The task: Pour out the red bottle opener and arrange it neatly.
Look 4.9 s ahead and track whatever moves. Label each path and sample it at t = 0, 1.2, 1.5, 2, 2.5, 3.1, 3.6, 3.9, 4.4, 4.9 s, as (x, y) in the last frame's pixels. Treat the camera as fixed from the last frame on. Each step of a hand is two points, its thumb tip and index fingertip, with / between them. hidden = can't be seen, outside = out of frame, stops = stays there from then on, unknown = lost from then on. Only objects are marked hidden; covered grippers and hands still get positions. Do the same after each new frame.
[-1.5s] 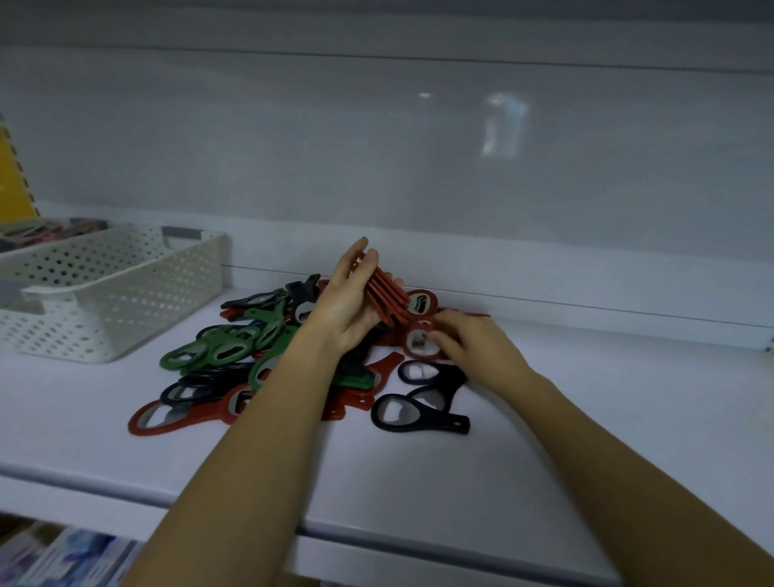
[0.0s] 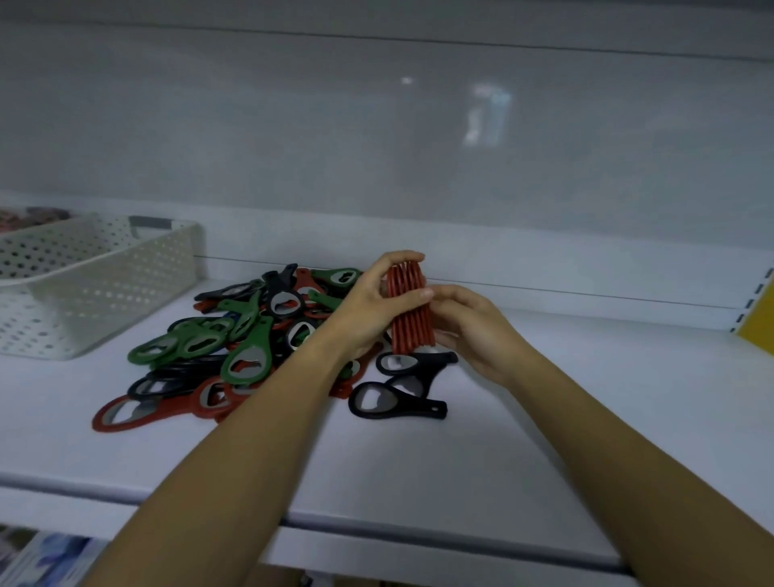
stack of red bottle openers: (409, 307) (536, 323) (548, 322) (568, 323) outside (722, 327) (737, 336) stops
left hand: (432, 292)/(431, 257) (562, 299)/(556, 272) (576, 289)/(569, 265) (591, 289)/(592, 263) (698, 368)/(677, 342) (690, 370)/(675, 350) stops
right hand: (426, 299)/(416, 294) (534, 350)/(565, 342) (534, 349)/(574, 338) (554, 351)/(601, 346) outside (747, 337)/(751, 326) (749, 354)/(738, 322) (739, 350)/(734, 320) (740, 342)/(736, 322) (758, 354)/(744, 325)

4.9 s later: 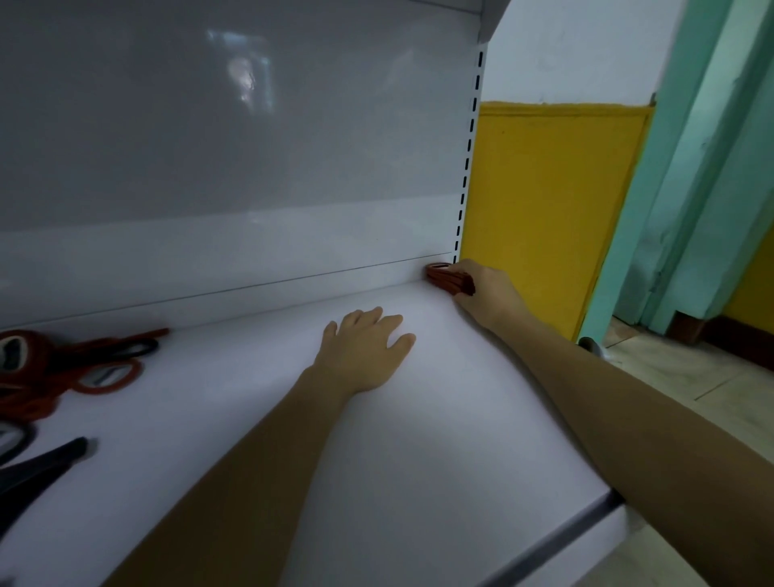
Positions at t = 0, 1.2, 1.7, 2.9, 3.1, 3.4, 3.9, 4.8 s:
red bottle opener: (93, 378) hidden hidden (95, 374) (87, 380) (50, 354) outside hidden
left hand: (409, 330)/(402, 309) (108, 351)/(107, 313) outside outside outside outside outside outside
right hand: (462, 292)/(449, 268) (218, 367)/(205, 323) (48, 349)/(57, 322) (77, 408)/(112, 391) (86, 388)/(99, 380) (79, 320)/(69, 327) outside (39, 396)/(47, 389)

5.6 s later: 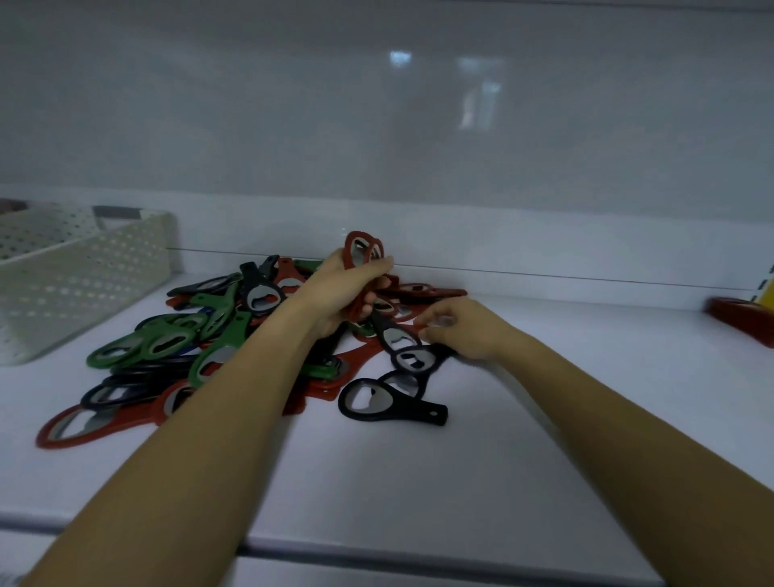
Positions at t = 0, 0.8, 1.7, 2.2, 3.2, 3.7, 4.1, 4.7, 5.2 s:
stack of red bottle openers: (363, 265) (374, 253) (422, 268) (407, 283) (386, 287) (384, 281) (484, 278) outside outside
red bottle opener: (409, 317) (391, 292) hidden hidden hidden hidden hidden hidden hidden
left hand: (394, 261)/(387, 262) (402, 258)/(384, 236) (456, 314)/(457, 277) (442, 303)/(405, 222) (404, 246)/(401, 233) (388, 228)/(393, 224) (450, 200)/(463, 203) outside/(730, 350) (773, 380)/(726, 352)
right hand: (414, 331)/(409, 323) (407, 273)/(400, 253) (400, 266)/(396, 229) (448, 226)/(434, 211) (410, 283)/(414, 262) (387, 313)/(419, 300) (449, 303)/(497, 295) outside outside

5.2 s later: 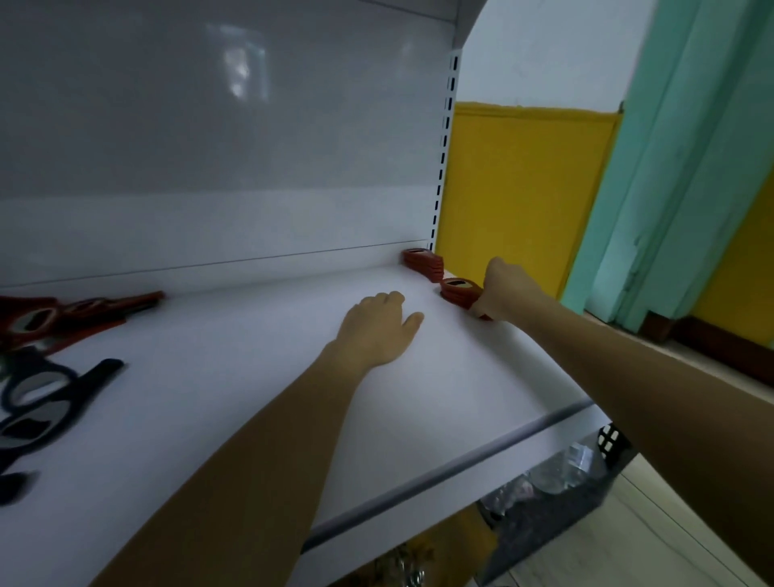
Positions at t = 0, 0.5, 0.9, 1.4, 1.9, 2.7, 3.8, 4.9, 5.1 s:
stack of red bottle openers: (463, 294) (459, 290) (400, 301) (202, 339) stops
stack of red bottle openers: hidden hidden hidden hidden (51, 314) (111, 320) outside outside outside
red bottle opener: hidden hidden hidden hidden hidden hidden hidden (95, 297) (38, 278)
left hand: (417, 310)/(398, 295) (418, 314)/(400, 299) (371, 320)/(357, 314) outside/(18, 311) (29, 323)/(37, 308) (122, 316)/(115, 298) outside outside outside/(3, 231)
right hand: (475, 304)/(489, 286) (474, 297)/(483, 279) (425, 306)/(427, 268) (122, 331)/(118, 312) (62, 292)/(94, 311) (131, 324)/(144, 323) (84, 327)/(88, 324) (118, 286)/(111, 289) (73, 282)/(59, 271)

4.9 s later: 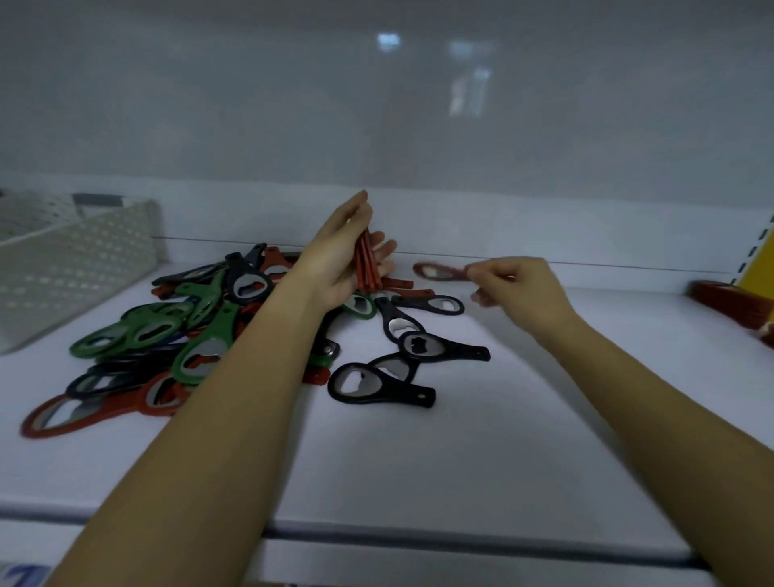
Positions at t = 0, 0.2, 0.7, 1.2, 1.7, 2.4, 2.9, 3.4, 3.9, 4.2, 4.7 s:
stack of red bottle openers: (365, 263) (399, 280) (356, 265) (357, 271) (373, 282) (384, 267) (392, 282) (395, 267) (415, 273) (678, 301) outside
red bottle opener: (450, 272) (431, 252) hidden hidden hidden hidden hidden hidden hidden hidden hidden
red bottle opener: hidden hidden (397, 283) (397, 295) (428, 298) (410, 251) hidden hidden hidden hidden hidden
black bottle opener: (432, 304) (432, 304) (427, 304) (464, 327) (491, 355) stops
left hand: (372, 207)/(374, 195) (411, 230)/(416, 214) (353, 228)/(352, 211) (354, 235)/(355, 217) (387, 250)/(385, 226) (391, 227)/(386, 209) (421, 260)/(421, 222) (406, 219)/(407, 221) (401, 201)/(420, 205) (604, 259)/(583, 261) (758, 379)/(724, 350)
right hand: (470, 268)/(459, 268) (452, 259)/(443, 249) (428, 272)/(415, 267) (410, 311)/(400, 310) (437, 321)/(423, 303) (418, 270)/(418, 253) (414, 279)/(410, 263) (398, 288)/(415, 280) (419, 300)/(442, 290) (686, 338)/(737, 325) outside

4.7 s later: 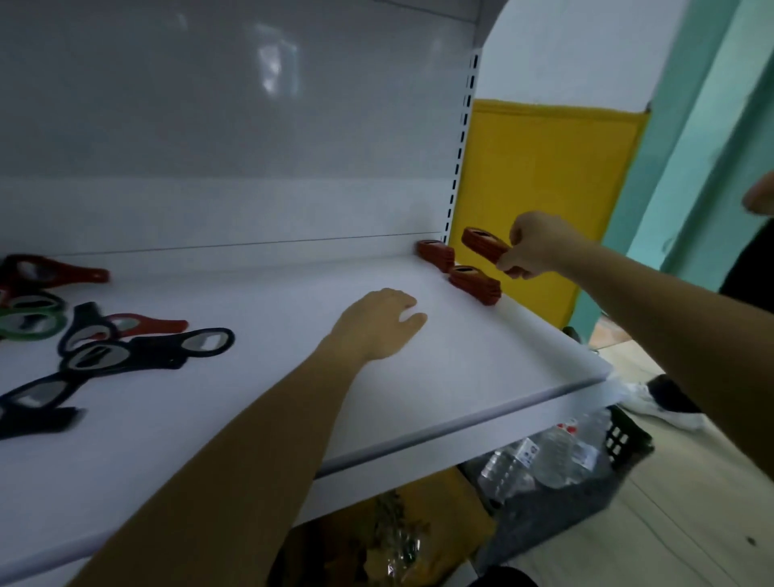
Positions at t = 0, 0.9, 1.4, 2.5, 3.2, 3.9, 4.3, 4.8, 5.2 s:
stack of red bottle openers: (489, 247) (468, 266) (470, 266) (473, 264) (474, 266) (476, 268) stops
thin stack of red bottle openers: hidden hidden hidden hidden hidden hidden (476, 261) (480, 255) (519, 245)
right hand: (501, 265)/(515, 260) (484, 274)/(492, 256) (484, 267)/(493, 255) (488, 276)/(499, 260) (484, 271)/(497, 260) (483, 279)/(503, 257) (481, 259)/(485, 253) (490, 255)/(489, 258) (531, 244)/(531, 239)

